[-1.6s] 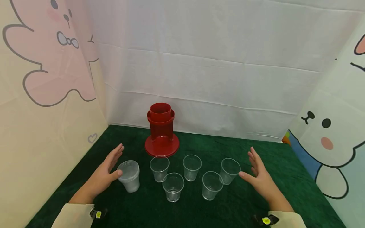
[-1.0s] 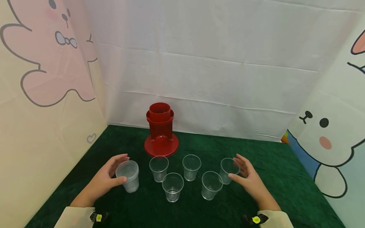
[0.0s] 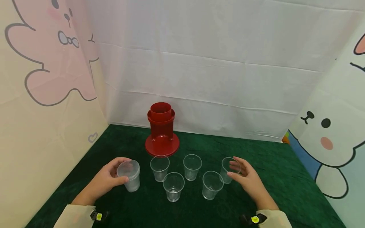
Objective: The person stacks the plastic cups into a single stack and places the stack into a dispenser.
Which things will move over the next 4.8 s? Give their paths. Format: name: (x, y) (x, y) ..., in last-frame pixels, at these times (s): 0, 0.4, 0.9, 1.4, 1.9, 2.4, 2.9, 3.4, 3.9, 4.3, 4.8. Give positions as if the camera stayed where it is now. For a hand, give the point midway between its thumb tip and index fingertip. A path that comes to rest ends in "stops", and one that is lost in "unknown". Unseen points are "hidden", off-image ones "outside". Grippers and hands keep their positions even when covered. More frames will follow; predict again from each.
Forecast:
clear plastic cup: (229, 170) (230, 168) (232, 159) (227, 149) (210, 143) (187, 146) (167, 152) (150, 156) (136, 155) (129, 159) (126, 160)
right hand: (230, 163) (230, 161) (233, 152) (228, 142) (210, 136) (185, 138) (165, 145) (148, 149) (134, 149) (127, 151) (123, 154)

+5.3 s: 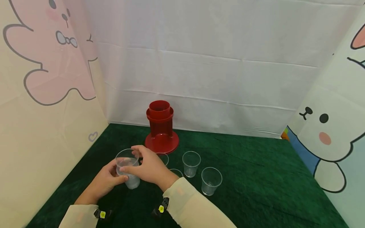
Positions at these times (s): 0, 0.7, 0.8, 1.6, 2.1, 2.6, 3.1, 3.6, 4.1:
right hand: (126, 158) (126, 159) (128, 158) (157, 153) (187, 151) (207, 152) (214, 159) (215, 163) (213, 167)

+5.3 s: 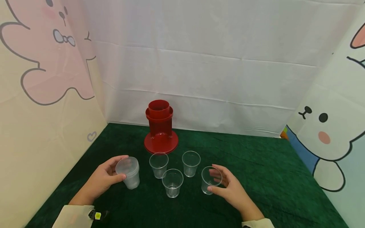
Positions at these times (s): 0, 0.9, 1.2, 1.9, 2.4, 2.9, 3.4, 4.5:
clear plastic cup: (210, 180) (212, 178) (214, 176) (214, 170) (211, 162) (201, 154) (182, 148) (148, 154)
right hand: (209, 174) (211, 172) (213, 169) (215, 163) (212, 156) (202, 149) (182, 143) (146, 148)

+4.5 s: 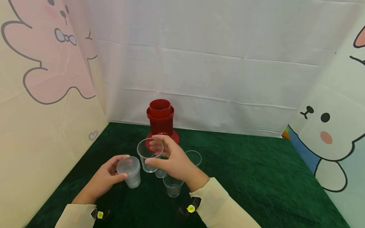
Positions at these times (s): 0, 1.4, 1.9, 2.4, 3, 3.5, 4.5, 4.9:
clear plastic cup: (150, 155) (127, 157) (129, 160) (128, 165) (129, 168) (129, 170) hidden hidden
right hand: (148, 148) (124, 151) (127, 155) (127, 160) (128, 163) (129, 164) (132, 162) (146, 154)

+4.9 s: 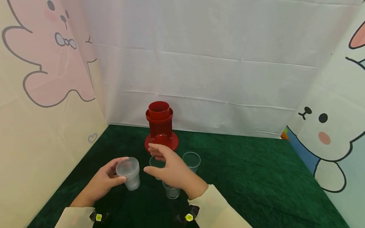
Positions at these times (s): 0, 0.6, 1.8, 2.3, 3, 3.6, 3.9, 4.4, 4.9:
right hand: (145, 155) (177, 149) (195, 153) (191, 158) (191, 159) (192, 158) (192, 158) (191, 157) (191, 155)

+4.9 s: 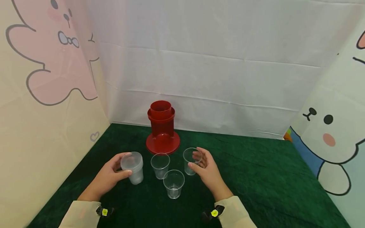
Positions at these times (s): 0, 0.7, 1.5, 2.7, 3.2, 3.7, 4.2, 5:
clear plastic cup: (192, 161) (196, 150) (181, 145) (151, 147) (143, 149) (139, 149) (133, 148) (131, 154)
right hand: (192, 155) (197, 144) (181, 138) (150, 140) (141, 141) (138, 142) (132, 141) (129, 147)

